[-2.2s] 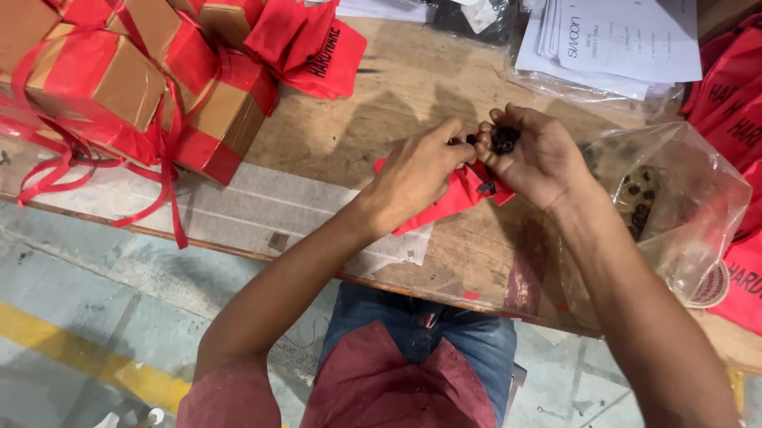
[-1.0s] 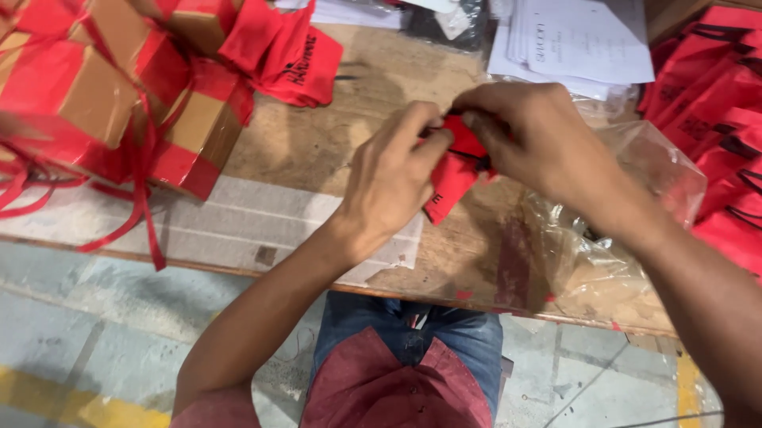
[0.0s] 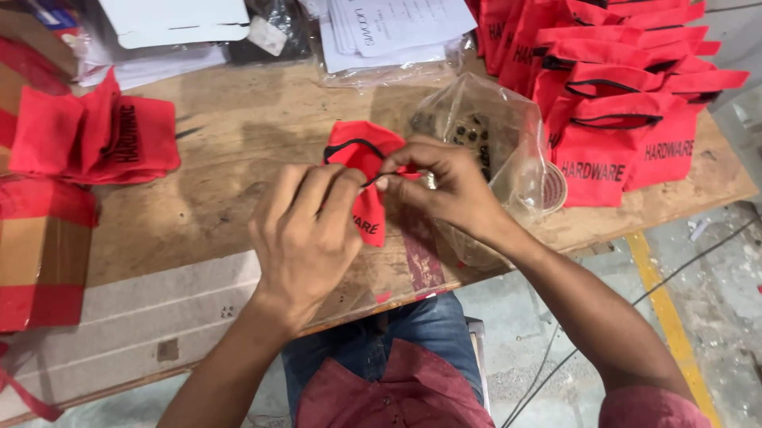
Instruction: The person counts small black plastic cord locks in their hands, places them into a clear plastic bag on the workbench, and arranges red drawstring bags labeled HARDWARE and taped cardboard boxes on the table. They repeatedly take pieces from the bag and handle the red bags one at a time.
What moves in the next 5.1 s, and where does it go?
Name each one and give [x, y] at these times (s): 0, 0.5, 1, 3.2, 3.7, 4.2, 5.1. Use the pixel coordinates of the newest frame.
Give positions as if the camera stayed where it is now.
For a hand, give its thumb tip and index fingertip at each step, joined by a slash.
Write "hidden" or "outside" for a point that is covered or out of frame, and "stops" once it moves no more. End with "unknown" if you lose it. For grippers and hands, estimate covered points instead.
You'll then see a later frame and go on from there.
red HARDWARE drawstring bag: [361, 172] [534, 10] [454, 111] stops
clear plastic bag of cord locks: [479, 160] [479, 160] [481, 169] hidden hidden [463, 191] [463, 191]
left hand: [337, 202]/[355, 175] [412, 206]/[479, 181] [418, 212]/[430, 194] unknown
right hand: [387, 186]/[385, 173] outside [570, 5]/outside unknown

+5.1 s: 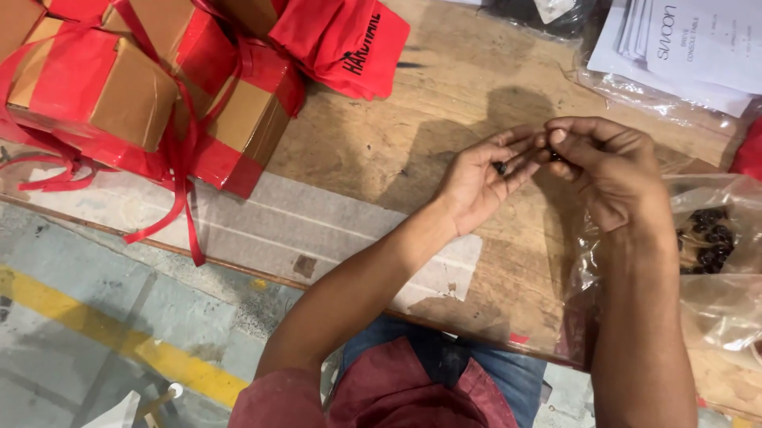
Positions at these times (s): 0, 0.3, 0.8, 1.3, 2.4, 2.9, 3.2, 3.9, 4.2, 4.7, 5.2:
handful of black cord locks: [554, 152] [585, 144] [581, 151] [576, 157] [581, 162] [550, 169] [553, 173] [539, 164] [535, 162] [512, 168] [527, 161]
left hand: [507, 145]/[531, 128] [514, 142]/[528, 113] [551, 159]/[565, 97] [466, 109]/[507, 104] [477, 121]/[543, 132] stops
right hand: [558, 141]/[554, 127] [589, 127]/[579, 118] [550, 147]/[527, 136] [580, 135]/[560, 131] [602, 138]/[570, 123] [576, 138]/[544, 132] [573, 143]/[540, 131] [585, 135]/[554, 109] [582, 144]/[563, 115] [576, 130]/[548, 143] [588, 136]/[553, 124]

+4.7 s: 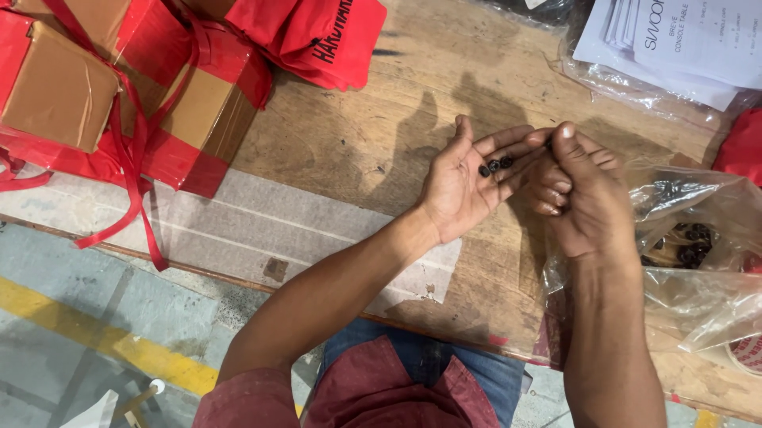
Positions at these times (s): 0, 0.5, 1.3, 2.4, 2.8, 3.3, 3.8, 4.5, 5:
handful of black cord locks: [497, 165] [513, 158] [506, 160] [502, 161] [503, 161] [502, 161] [504, 164] [505, 167] [507, 170]
left hand: [458, 115]/[529, 132] [457, 114]/[530, 132] [458, 116]/[530, 133] [461, 119]/[532, 133] [462, 118]/[532, 134] [461, 119]/[530, 135] [466, 123]/[528, 140] [465, 121]/[532, 140] [472, 125]/[530, 141]
right hand: [567, 128]/[536, 141] [577, 134]/[541, 120] [573, 140]/[559, 105] [591, 140]/[587, 99] [596, 130]/[580, 101] [587, 132]/[568, 116] [570, 137]/[555, 125] [575, 144]/[569, 103] [550, 155]/[556, 108]

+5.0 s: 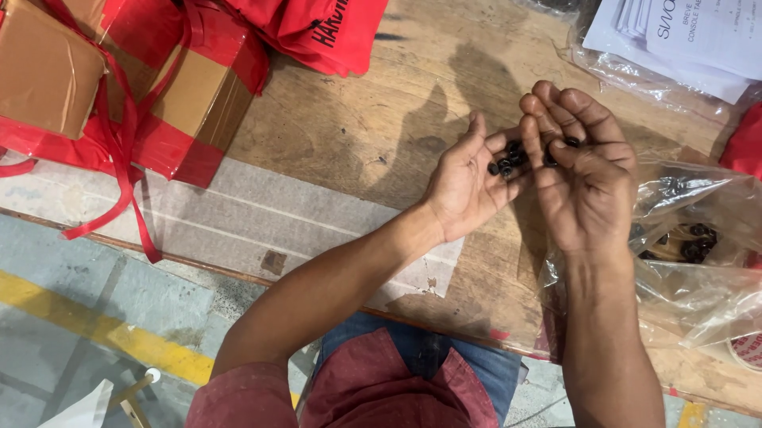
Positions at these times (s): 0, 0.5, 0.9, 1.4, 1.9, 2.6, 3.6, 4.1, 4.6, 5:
left hand: [474, 112]/[534, 129] [480, 117]/[539, 139] [481, 122]/[540, 131] [512, 167]/[543, 135] [509, 165]/[540, 129] [509, 149]/[539, 123] [458, 118]/[538, 123] [453, 114]/[535, 121] [451, 114]/[535, 120] [459, 119]/[539, 124]
right hand: [557, 144]/[564, 94] [559, 145]/[555, 108] [698, 181]/[717, 155] [702, 264]/[700, 243] [675, 245]/[675, 213] [654, 257]/[665, 232] [542, 210]/[530, 175] [534, 191]/[531, 173] [543, 207]/[520, 169] [540, 206]/[524, 158]

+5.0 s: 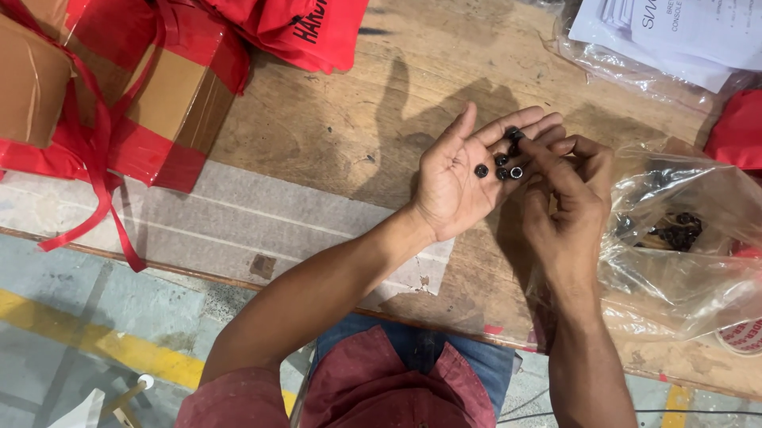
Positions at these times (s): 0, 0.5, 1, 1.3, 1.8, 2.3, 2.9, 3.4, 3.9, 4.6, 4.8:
red HARDWARE drawstring bag: [289, 15] [289, 15] [289, 15] [289, 15] [289, 15] outside outside outside [493, 33] [514, 216] [500, 197]
handful of black cord locks: [506, 157] [508, 152] [534, 159] [545, 176] [558, 197] [568, 204] [564, 207] [563, 205] [563, 203] [640, 179] [652, 168]
left hand: [463, 105]/[542, 111] [464, 104]/[539, 109] [516, 123]/[573, 109] [585, 150]/[614, 110] [504, 94]/[512, 62] outside outside outside outside [523, 183]/[569, 170] [520, 192]/[570, 183]
right hand: [543, 193]/[527, 145] [554, 183]/[557, 128] [600, 152]/[541, 128] [585, 170]/[561, 148] [578, 166]/[569, 163] [592, 176]/[576, 174] [592, 176]/[567, 172] [591, 175]/[561, 167] [593, 173]/[562, 166] [670, 152]/[648, 143] [684, 131]/[665, 130]

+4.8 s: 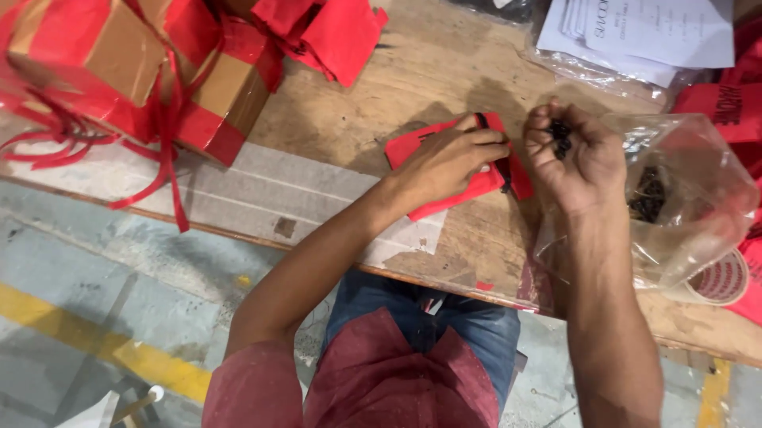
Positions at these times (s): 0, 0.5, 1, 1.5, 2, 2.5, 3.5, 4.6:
red HARDWARE drawstring bag: [452, 166] [445, 162] [437, 156] [447, 160] [467, 146] [490, 134] outside outside
handful of black cord locks: [560, 137] [527, 144] [500, 144] hidden hidden hidden hidden hidden
left hand: [470, 168]/[505, 155] [485, 155]/[488, 151] [488, 144]/[480, 135] [497, 151]/[492, 132] [491, 154]/[492, 141] [466, 148]/[486, 132] [472, 110]/[469, 94] [468, 130]/[474, 116]
right hand: [576, 108]/[560, 106] [521, 120]/[506, 134] [510, 139]/[497, 137] [515, 153]/[488, 134] [491, 154]/[473, 141] [489, 186]/[498, 129] outside [640, 216]/[616, 198]

